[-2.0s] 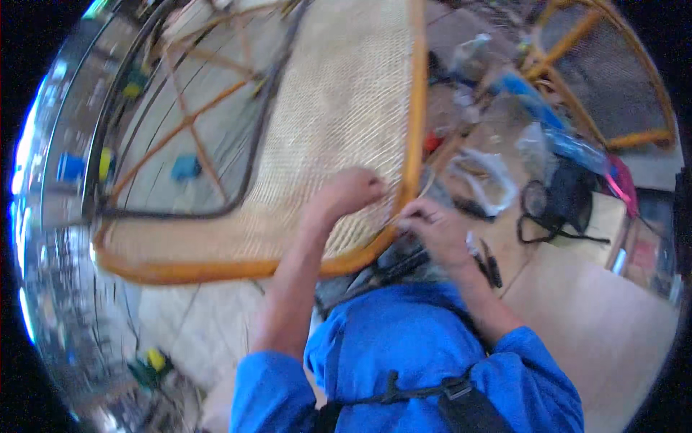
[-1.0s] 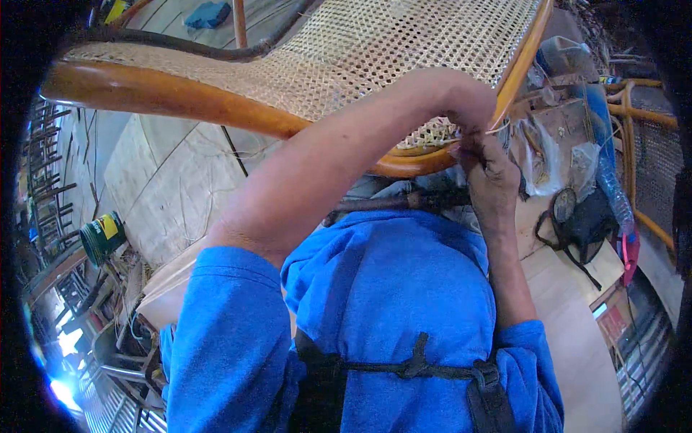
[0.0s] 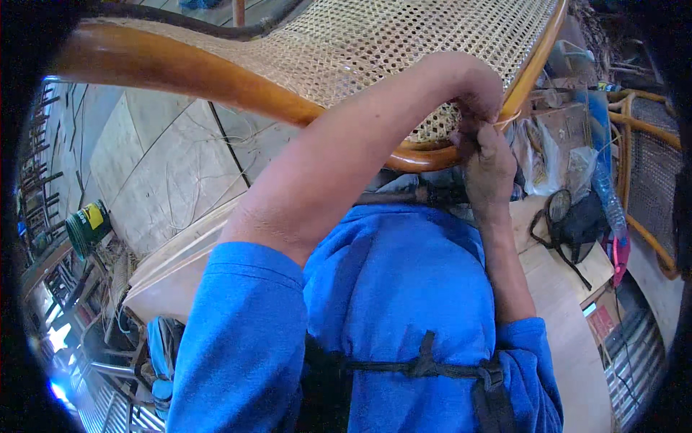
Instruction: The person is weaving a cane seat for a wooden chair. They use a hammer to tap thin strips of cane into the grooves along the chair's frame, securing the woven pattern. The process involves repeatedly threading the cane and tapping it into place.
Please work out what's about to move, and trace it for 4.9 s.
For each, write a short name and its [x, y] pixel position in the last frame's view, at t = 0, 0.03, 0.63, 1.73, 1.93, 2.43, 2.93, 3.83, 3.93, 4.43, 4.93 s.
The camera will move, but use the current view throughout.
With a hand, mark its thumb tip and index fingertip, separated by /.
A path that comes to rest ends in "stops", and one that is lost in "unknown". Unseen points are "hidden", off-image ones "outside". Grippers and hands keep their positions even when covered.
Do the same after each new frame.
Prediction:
thin cane strip: [506, 120] [506, 120] [509, 121] [510, 118] [509, 118] [509, 118] [509, 117] [515, 127] stops
left hand: [485, 128]/[482, 123] [485, 129]/[482, 124] [482, 120]/[482, 120] [473, 121]/[477, 119] [476, 124]/[478, 121] [475, 126]/[476, 125] [481, 129]/[475, 124] [491, 127]/[483, 125] [499, 132]/[489, 130] [494, 129]/[485, 127] [491, 130]/[490, 127]

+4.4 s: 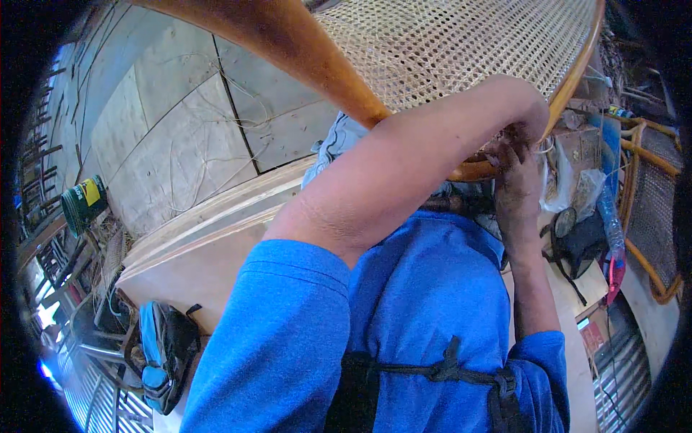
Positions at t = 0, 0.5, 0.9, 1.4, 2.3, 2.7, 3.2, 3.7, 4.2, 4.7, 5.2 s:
small dark metal hammer: [454, 204] [454, 204] [454, 204] [473, 235] [517, 202] [504, 207] [509, 203] [508, 200] [522, 204] [537, 199] [503, 199]
left hand: [519, 145]/[510, 141] [516, 145]/[514, 142] [507, 140]/[509, 134] [500, 148]/[502, 142] [506, 152]/[504, 146] [508, 152]/[507, 145] [508, 152]/[507, 146] [507, 152]/[506, 144] [499, 142]/[454, 102] [450, 143]/[419, 103] [449, 205]/[427, 202]
right hand: [492, 157]/[493, 147] [492, 159]/[492, 148] [491, 162]/[486, 147] [495, 260]/[506, 246] [516, 243]/[521, 246] [503, 247]/[512, 244] [508, 247]/[517, 245] [510, 246]/[519, 241] [512, 239]/[523, 225] [521, 229]/[527, 215] [499, 228]/[504, 218]

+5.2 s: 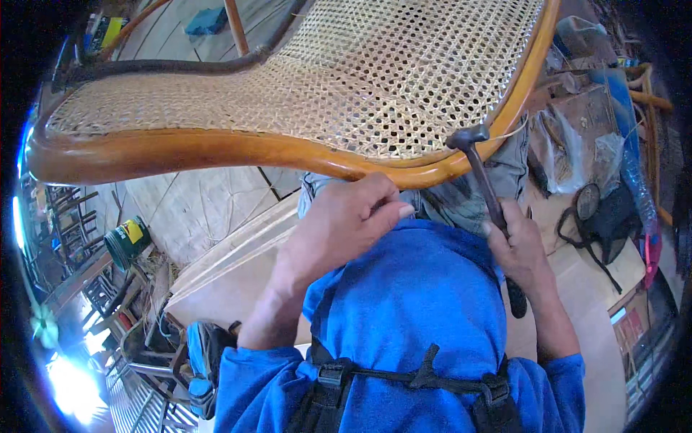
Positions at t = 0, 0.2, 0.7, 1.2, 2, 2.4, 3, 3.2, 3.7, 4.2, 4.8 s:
small dark metal hammer: [487, 193] [494, 190] [483, 196] [494, 194] [484, 197] [490, 198] [474, 198] [480, 190] [466, 191] [474, 187] [477, 188]
left hand: [404, 212]/[386, 212] [404, 198]/[393, 200] [396, 192]/[394, 201] [396, 193]/[392, 202] stops
right hand: [487, 224]/[493, 213] [490, 222]/[498, 213] [486, 224]/[495, 211] [487, 225]/[496, 216] [485, 226]/[495, 215] [483, 227]/[495, 219] [479, 226]/[492, 220] [478, 227]/[493, 221] [474, 225]/[489, 217] stops

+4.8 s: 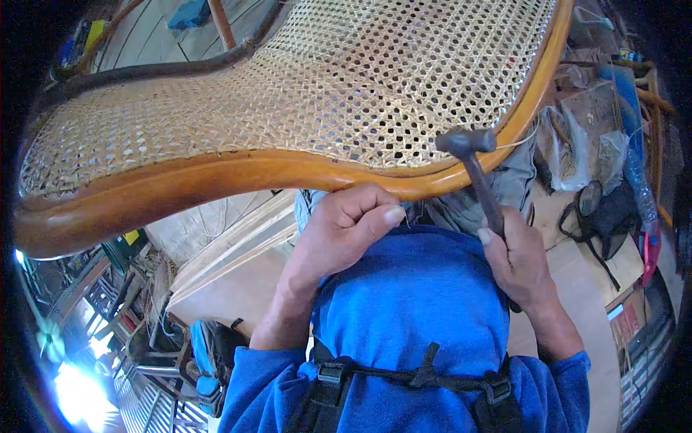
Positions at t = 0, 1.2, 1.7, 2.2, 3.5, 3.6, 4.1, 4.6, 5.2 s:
small dark metal hammer: [484, 195] [462, 184] [442, 201] [457, 181] [426, 196] [423, 196] [442, 167] [428, 170] [404, 191]
left hand: [399, 211]/[394, 221] [390, 217]/[386, 224] [390, 221]/[386, 228] [391, 223]/[385, 229] [391, 220]/[385, 233] [390, 221]/[385, 234] [387, 230]/[382, 238] [333, 209]/[327, 202] [334, 214]/[335, 202]
right hand: [478, 234]/[490, 221] [469, 224]/[483, 218] [461, 231]/[476, 225] [465, 228]/[480, 222] [443, 232]/[461, 221] [442, 233]/[460, 223] [456, 215]/[470, 201] [454, 214]/[467, 209] [434, 226]/[453, 222]

